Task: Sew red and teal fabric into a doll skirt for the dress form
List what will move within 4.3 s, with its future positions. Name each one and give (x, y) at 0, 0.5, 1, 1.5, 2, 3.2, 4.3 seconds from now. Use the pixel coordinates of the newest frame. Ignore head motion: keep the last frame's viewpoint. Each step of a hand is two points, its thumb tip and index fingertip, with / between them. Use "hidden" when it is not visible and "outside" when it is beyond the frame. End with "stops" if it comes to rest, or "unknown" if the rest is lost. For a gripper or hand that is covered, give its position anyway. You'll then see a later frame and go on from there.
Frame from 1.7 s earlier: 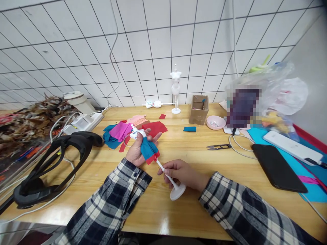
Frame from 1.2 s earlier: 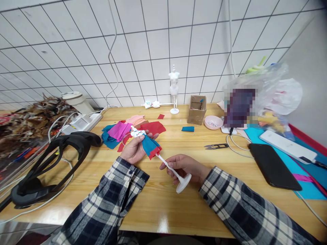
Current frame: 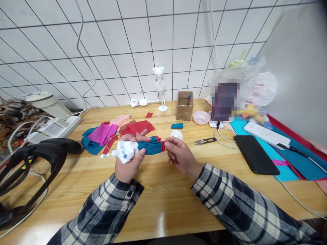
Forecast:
small white dress form with teal and red skirt: (150, 146) (150, 147) (149, 147) (140, 146) (167, 129) (162, 113) (162, 113)
large red fabric strip: (139, 128) (139, 128) (139, 128) (139, 128) (139, 128) (119, 142) (148, 159)
left hand: (146, 149)/(135, 142) (147, 149)/(135, 143) (144, 151)/(131, 142) (130, 145)/(126, 128) (136, 142)/(132, 130) (110, 136)/(115, 136) (152, 168)/(152, 149)
right hand: (164, 143)/(165, 142) (162, 147)/(161, 145) (168, 142)/(164, 136) (168, 150)/(160, 144) (169, 143)/(168, 143) (175, 130)/(174, 126) (174, 144)/(174, 144)

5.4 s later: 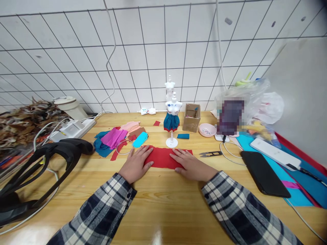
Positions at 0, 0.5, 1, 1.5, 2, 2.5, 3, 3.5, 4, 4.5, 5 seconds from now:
teal fabric piece: (183, 136) (183, 136) (188, 137) (170, 158) (162, 170) (164, 174) (160, 173) (159, 168) (160, 166) (163, 162) (164, 180)
left hand: (152, 161)/(153, 149) (152, 162)/(153, 151) (152, 158)/(154, 152) (155, 164)/(159, 158) (164, 166)/(161, 163) (165, 171)/(158, 171) (162, 166)/(160, 164) (152, 156)/(153, 154) (149, 160)/(156, 153) (151, 154)/(148, 154) (159, 169)/(161, 168)
right hand: (175, 170)/(170, 154) (188, 149)/(183, 144) (190, 138)/(188, 136) (176, 154)/(174, 154) (166, 165)/(165, 162) (166, 170)/(168, 176) (167, 170)/(169, 178) (171, 164)/(173, 171) (172, 162)/(170, 168) (180, 156)/(181, 161) (167, 174)/(162, 164)

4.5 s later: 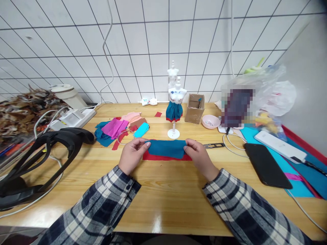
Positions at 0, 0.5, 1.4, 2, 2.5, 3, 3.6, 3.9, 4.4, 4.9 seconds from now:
teal fabric piece: (167, 149) (166, 168) (168, 161) (167, 161) (164, 159) (166, 161) (168, 159) stops
left hand: (152, 143)/(149, 145) (160, 159)/(162, 158) (169, 158)/(171, 152) (165, 155)/(163, 152) (160, 152)/(160, 149) (157, 157)/(170, 153) (162, 154)/(167, 145) (167, 155)/(170, 152) (167, 155)/(166, 152) (168, 155)/(166, 151)
right hand: (182, 147)/(182, 151) (169, 164)/(163, 154) (169, 155)/(168, 152) (171, 157)/(170, 146) (176, 160)/(168, 155) (169, 156)/(167, 152) (171, 151)/(174, 156) (170, 154)/(171, 152) (169, 157)/(168, 153) (169, 157)/(171, 156)

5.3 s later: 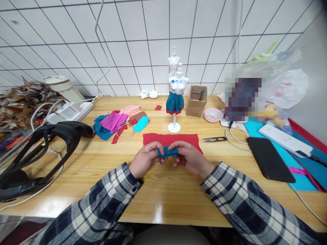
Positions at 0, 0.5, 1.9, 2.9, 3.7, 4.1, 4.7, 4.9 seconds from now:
large red fabric strip: (172, 141) (172, 141) (172, 141) (172, 141) (174, 144) (180, 143) (185, 141) (185, 141)
teal fabric piece: (167, 152) (168, 152) (167, 153) (156, 140) (151, 138) (151, 139) (165, 149) (167, 148)
black thread snips: (215, 140) (215, 140) (215, 140) (212, 135) (191, 145) (199, 138) (186, 145) (187, 144)
left hand: (164, 150)/(162, 151) (169, 151)/(167, 156) (170, 157)/(171, 155) (161, 143)/(158, 144) (155, 140)/(156, 136) (156, 140)/(156, 141) (171, 149)/(169, 152) (171, 150)/(171, 151)
right hand: (173, 151)/(170, 148) (175, 151)/(172, 152) (171, 154)/(168, 147) (212, 144)/(213, 143) (200, 145)/(196, 144) (201, 141)/(196, 137) (173, 148)/(176, 149) (174, 147)/(177, 149)

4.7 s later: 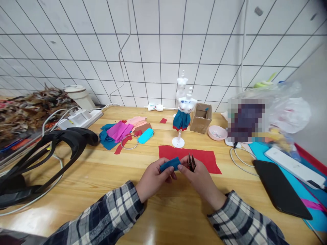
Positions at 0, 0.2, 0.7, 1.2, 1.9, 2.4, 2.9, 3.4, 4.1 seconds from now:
teal fabric piece: (170, 165) (172, 164) (169, 147) (172, 152) (172, 152) (171, 151) (174, 155) stops
black thread snips: (192, 163) (193, 163) (187, 167) (183, 163) stops
left hand: (177, 167)/(174, 169) (177, 167)/(175, 167) (172, 148)/(171, 149) (175, 154)/(176, 156) (175, 156)/(175, 154) (174, 155)/(173, 152) (176, 157)/(174, 155) (178, 157)/(177, 155) (178, 157)/(178, 155)
right hand: (178, 165)/(180, 166) (179, 164)/(182, 166) (186, 156)/(178, 158) (181, 162)/(177, 168) (178, 164)/(177, 170) (178, 163)/(176, 171) (179, 162)/(177, 170) (179, 163)/(177, 170) (180, 161)/(179, 171)

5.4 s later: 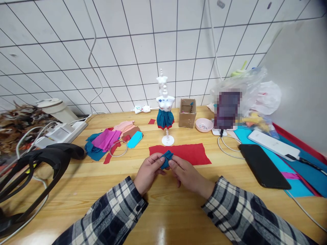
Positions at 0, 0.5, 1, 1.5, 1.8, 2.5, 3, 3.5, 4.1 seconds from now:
large red fabric strip: (180, 154) (180, 154) (180, 154) (180, 154) (180, 154) (180, 154) (172, 186) (170, 185) (168, 176)
teal fabric piece: (166, 161) (165, 162) (165, 162) (166, 165) (167, 165) (129, 140) stops
black thread snips: hidden hidden hidden hidden hidden (182, 145) (200, 140) (178, 155) (185, 147)
small teal fabric cuttings: hidden hidden (170, 152) (172, 153) (172, 152) (178, 144) (190, 143) (203, 141) (203, 141)
left hand: (166, 158)/(167, 160) (166, 158)/(166, 159) (167, 158)/(167, 162) (169, 160)/(168, 163) (169, 160)/(168, 163) (148, 152)/(149, 142) (151, 164)/(160, 166) (159, 156)/(155, 169) (161, 162)/(159, 171)
right hand: (167, 161)/(166, 166) (167, 161)/(169, 170) (169, 159)/(171, 169) (169, 160)/(167, 165) (169, 160)/(168, 166) (183, 148)/(180, 141) (198, 144)/(199, 136) (175, 157)/(176, 159) (178, 149)/(179, 151)

